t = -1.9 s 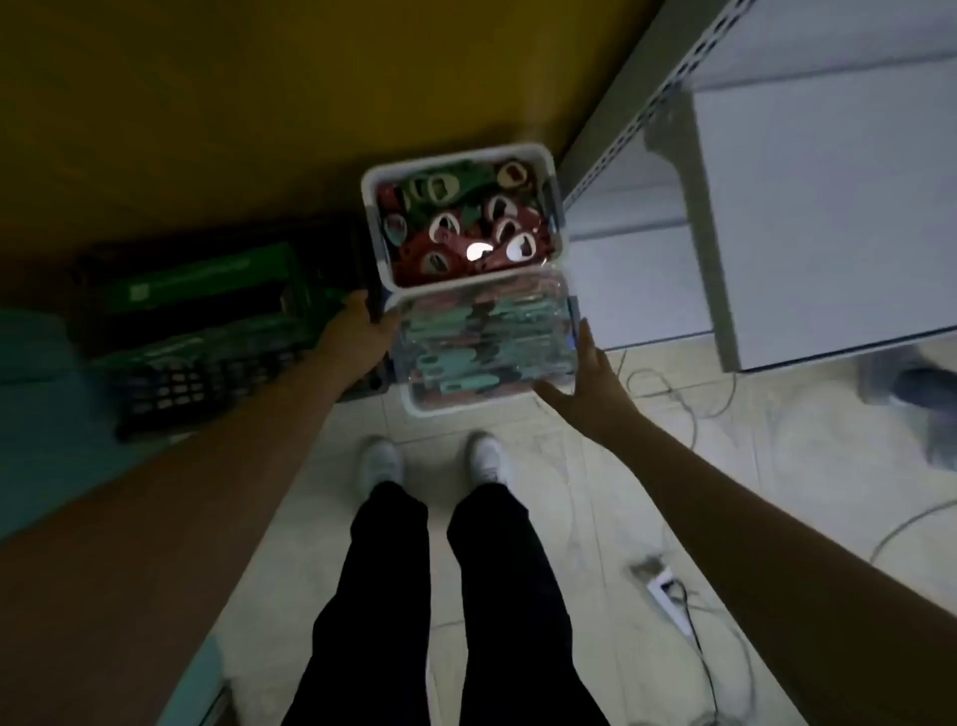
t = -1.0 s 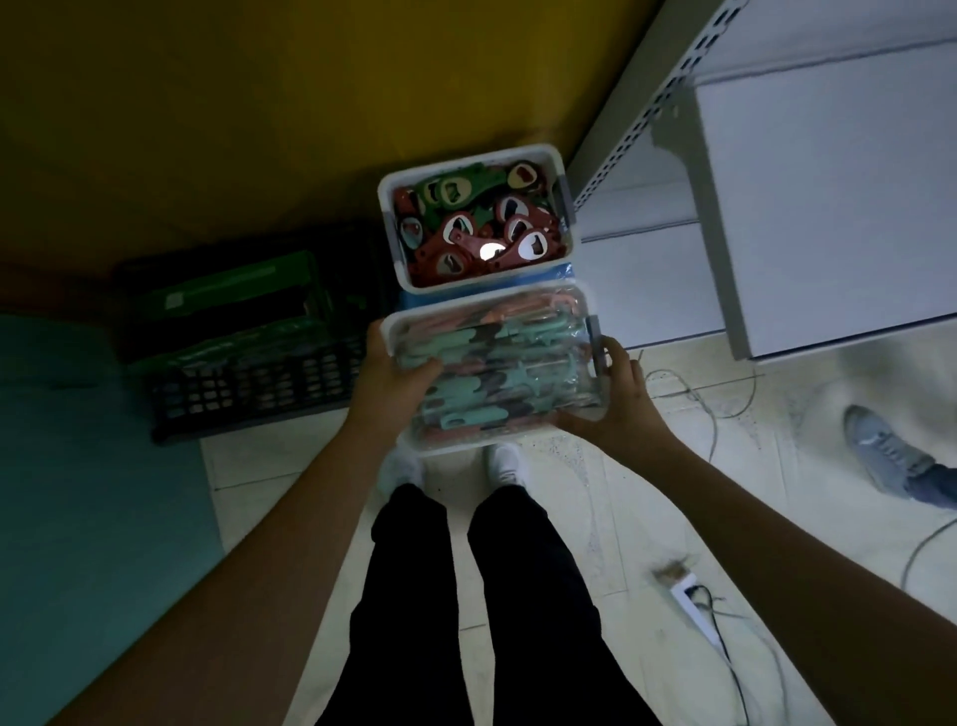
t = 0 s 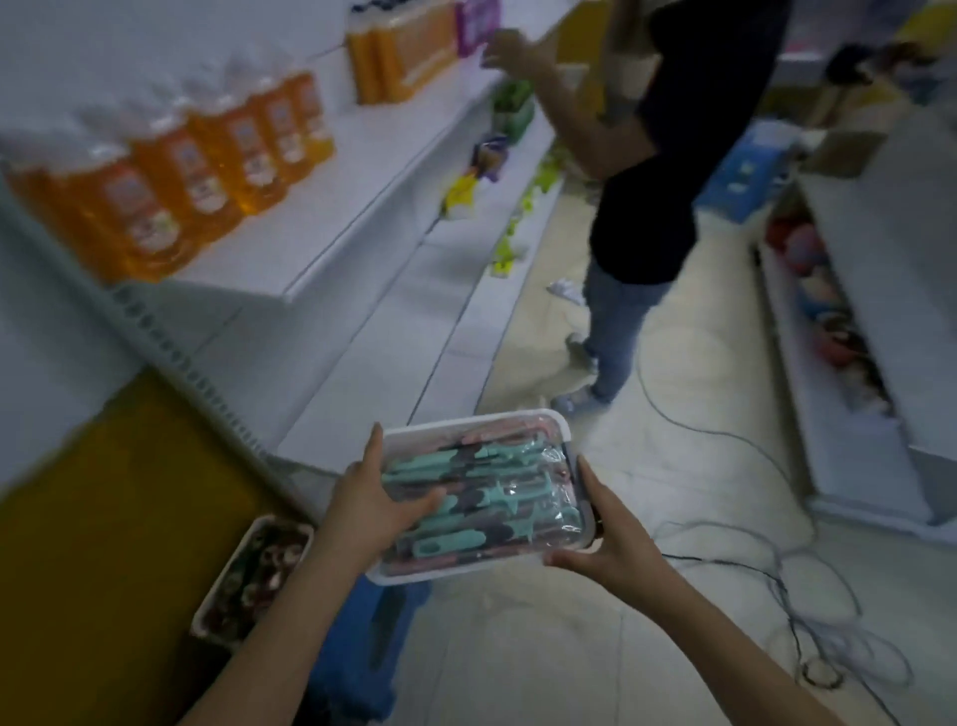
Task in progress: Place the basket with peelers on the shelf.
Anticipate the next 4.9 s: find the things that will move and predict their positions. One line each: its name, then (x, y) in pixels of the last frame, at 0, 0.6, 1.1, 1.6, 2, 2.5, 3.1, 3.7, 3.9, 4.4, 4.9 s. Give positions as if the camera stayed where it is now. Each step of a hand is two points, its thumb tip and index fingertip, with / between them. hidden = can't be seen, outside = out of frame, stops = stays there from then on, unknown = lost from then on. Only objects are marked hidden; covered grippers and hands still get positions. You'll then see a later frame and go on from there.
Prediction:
white basket of teal peelers: (478, 495) outside outside outside outside outside hidden hidden hidden hidden hidden
left hand: (452, 492)/(375, 419) outside outside outside outside outside unknown
right hand: (539, 553)/(573, 446) outside outside outside unknown

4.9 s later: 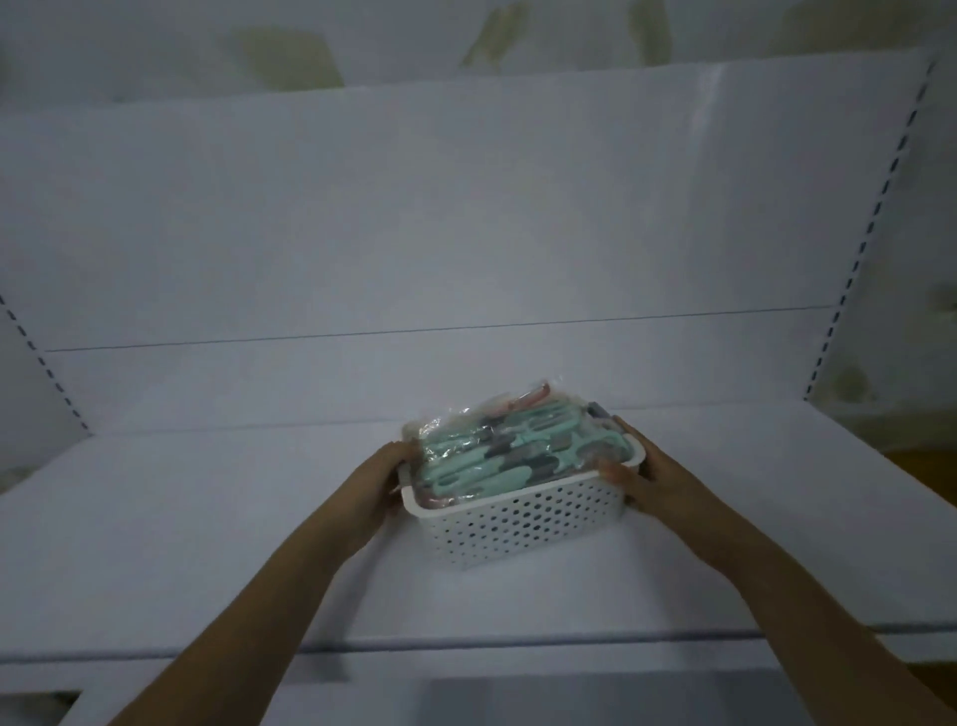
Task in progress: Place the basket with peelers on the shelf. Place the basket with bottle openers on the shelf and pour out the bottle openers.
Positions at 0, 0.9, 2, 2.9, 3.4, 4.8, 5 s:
white basket of teal peelers: (519, 476) (39, 484) outside hidden hidden hidden hidden
left hand: (424, 463)/(431, 463) outside (167, 538)/(148, 496) unknown
right hand: (596, 463)/(592, 416) (147, 437)/(160, 443) (84, 393)/(127, 337) unknown

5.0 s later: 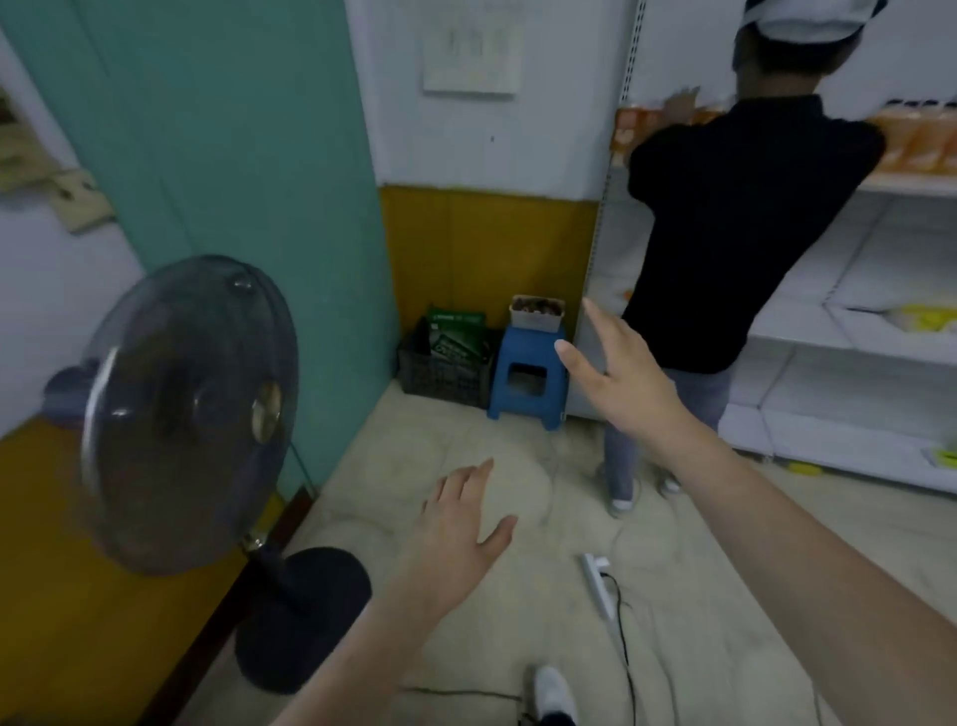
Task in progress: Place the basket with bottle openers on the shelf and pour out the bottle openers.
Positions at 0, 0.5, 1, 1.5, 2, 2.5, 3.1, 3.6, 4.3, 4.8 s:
white perforated bottle opener basket: (535, 313) (535, 313) (535, 313) (535, 313) (535, 313) (537, 312) (525, 275) (516, 214) (568, 241) (593, 362)
pile of red, green and blue bottle openers: (535, 307) (535, 307) (535, 307) (535, 307) (535, 307) (534, 306) (523, 266) (512, 203) (562, 227) (587, 342)
left hand: (513, 510)/(488, 452) (528, 304)/(509, 283) (494, 245)/(483, 235) (511, 233)/(505, 229) (515, 288)/(508, 292) (520, 317)/(513, 310) (509, 272)/(503, 264) (493, 213)/(493, 197) (537, 232)/(574, 214) (570, 331)/(636, 322)
right hand: (558, 340)/(585, 293) (558, 200)/(571, 184) (519, 180)/(536, 171) (541, 207)/(556, 207) (548, 273)/(555, 278) (544, 303)/(556, 305) (535, 270)/(547, 266) (519, 209)/(538, 199) (550, 234)/(581, 224) (556, 349)/(579, 373)

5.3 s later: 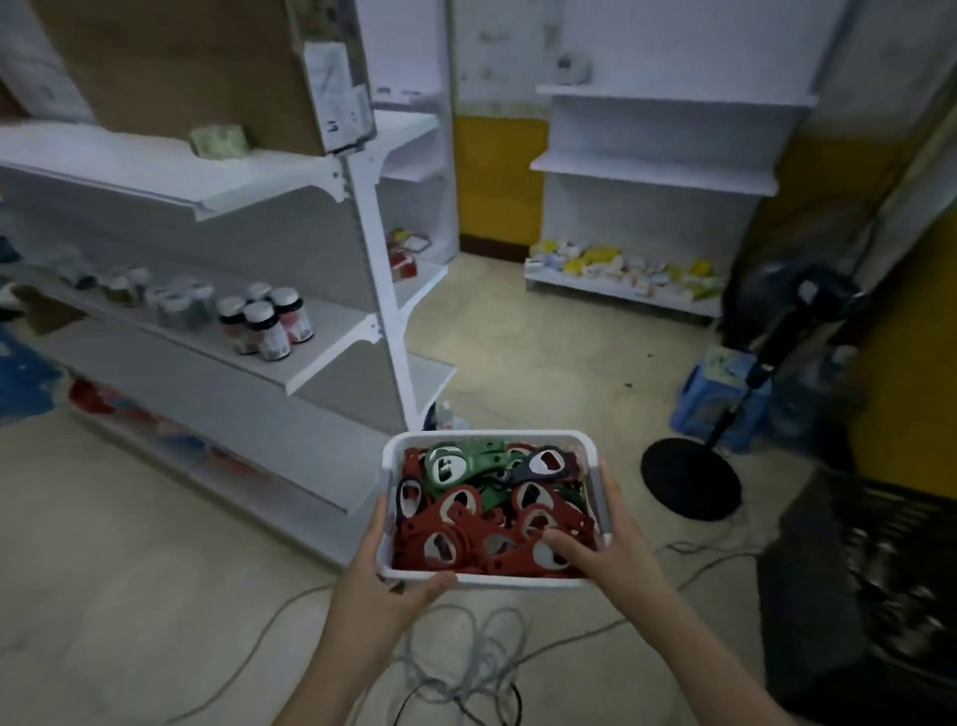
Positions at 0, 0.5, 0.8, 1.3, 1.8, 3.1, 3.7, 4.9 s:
white perforated bottle opener basket: (492, 507) (586, 328) (608, 251) (603, 189) (628, 142) (630, 68) (622, 71) (599, 74)
pile of red, green and blue bottle openers: (492, 507) (587, 324) (610, 245) (604, 184) (629, 137) (631, 61) (623, 65) (600, 68)
left hand: (459, 574)/(394, 473) (561, 345)/(527, 295) (590, 260)/(556, 223) (587, 193)/(563, 178) (614, 139)/(601, 129) (622, 57)/(610, 52) (610, 65)/(608, 61) (566, 60)/(550, 61)
right hand: (544, 527)/(591, 451) (618, 335)/(656, 302) (632, 254)/(657, 227) (621, 184)/(647, 165) (643, 137)/(665, 125) (647, 58)/(654, 58) (651, 47)/(650, 65) (614, 59)/(615, 56)

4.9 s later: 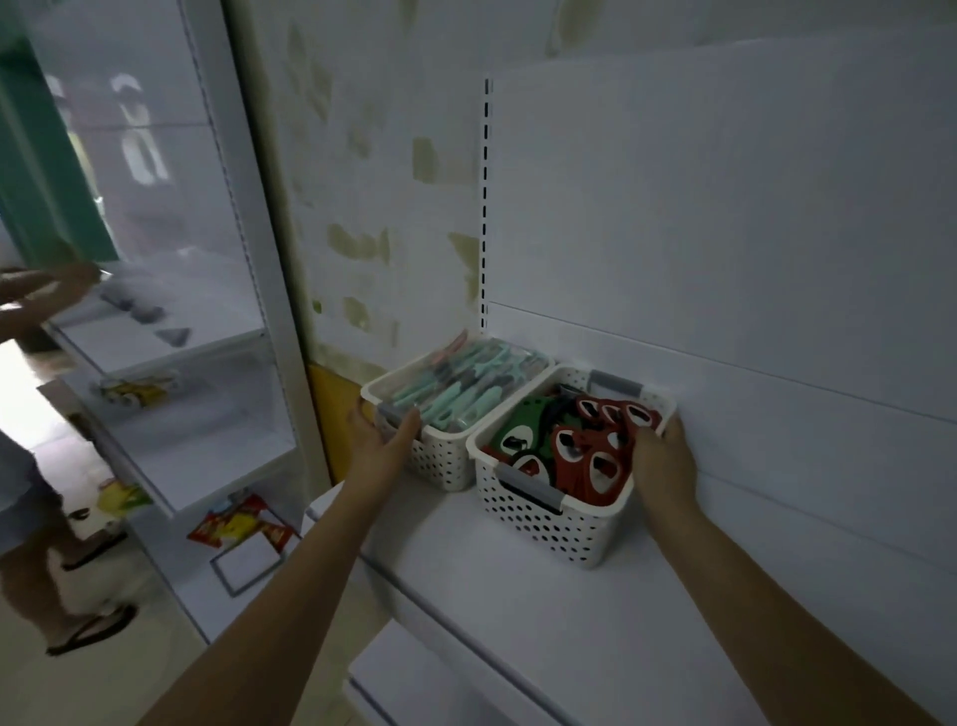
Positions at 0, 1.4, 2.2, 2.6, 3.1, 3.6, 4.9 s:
white perforated bottle opener basket: (570, 461) (620, 473) (668, 483) (660, 481) (663, 488) (694, 496) (652, 455)
pile of red, green and blue bottle openers: (573, 440) (609, 460) (706, 504) (699, 533) (727, 532) (745, 557) (770, 577)
left hand: (418, 407)/(366, 388) (620, 485)/(579, 434) (760, 595)/(604, 472) (751, 620)/(607, 477) (752, 650)/(618, 483) (707, 629)/(635, 478) (636, 581)/(582, 450)
right hand: (638, 422)/(644, 399) (683, 434)/(701, 390) (789, 481)/(708, 465) (785, 473)/(787, 455) (683, 522)/(731, 467) (756, 536)/(788, 492) (746, 632)/(778, 539)

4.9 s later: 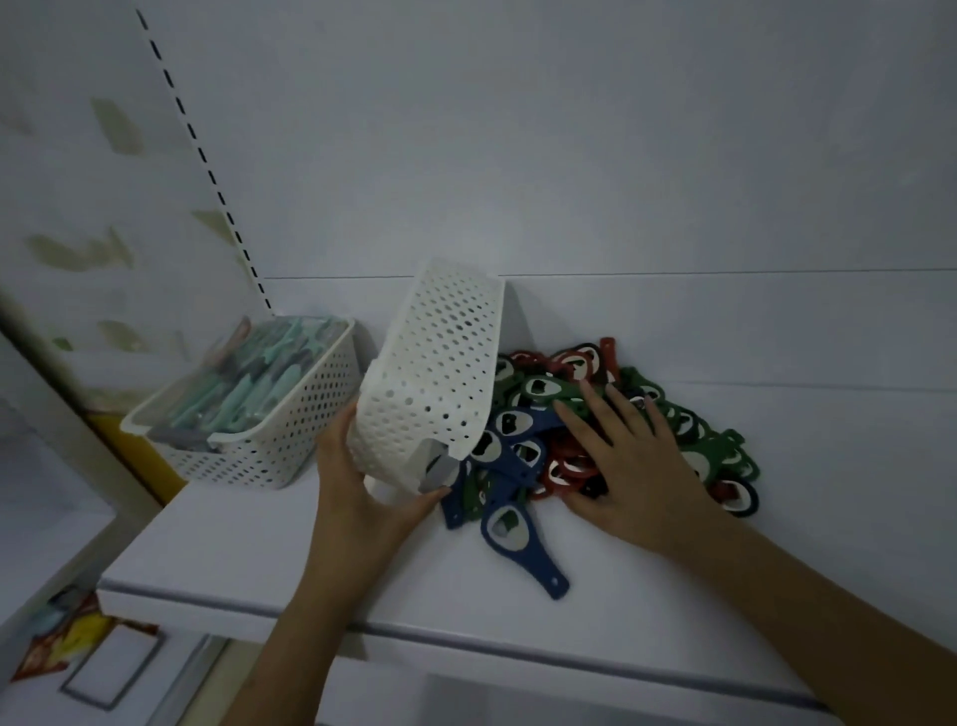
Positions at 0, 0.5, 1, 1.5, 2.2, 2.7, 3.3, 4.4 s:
white basket of teal peelers: (248, 398) (248, 398) (248, 398) (248, 398) (249, 403) (197, 416) (82, 347) (255, 400)
white perforated bottle opener basket: (434, 377) (379, 379) (385, 362) (382, 332) (365, 397) (297, 415) (233, 436) (246, 474)
left hand: (452, 491)/(369, 397) (420, 474)/(323, 399) (425, 477)/(325, 399) (409, 417)/(322, 379) (181, 415)/(182, 419) (107, 417)/(120, 437) outside/(7, 375) (175, 425)/(163, 417)
right hand: (554, 489)/(562, 407) (433, 572)/(428, 479) (469, 512)/(464, 468) (456, 358)/(449, 352) (450, 366)/(460, 387) (402, 379)/(396, 397) (322, 383)/(342, 392) (309, 374)/(348, 347)

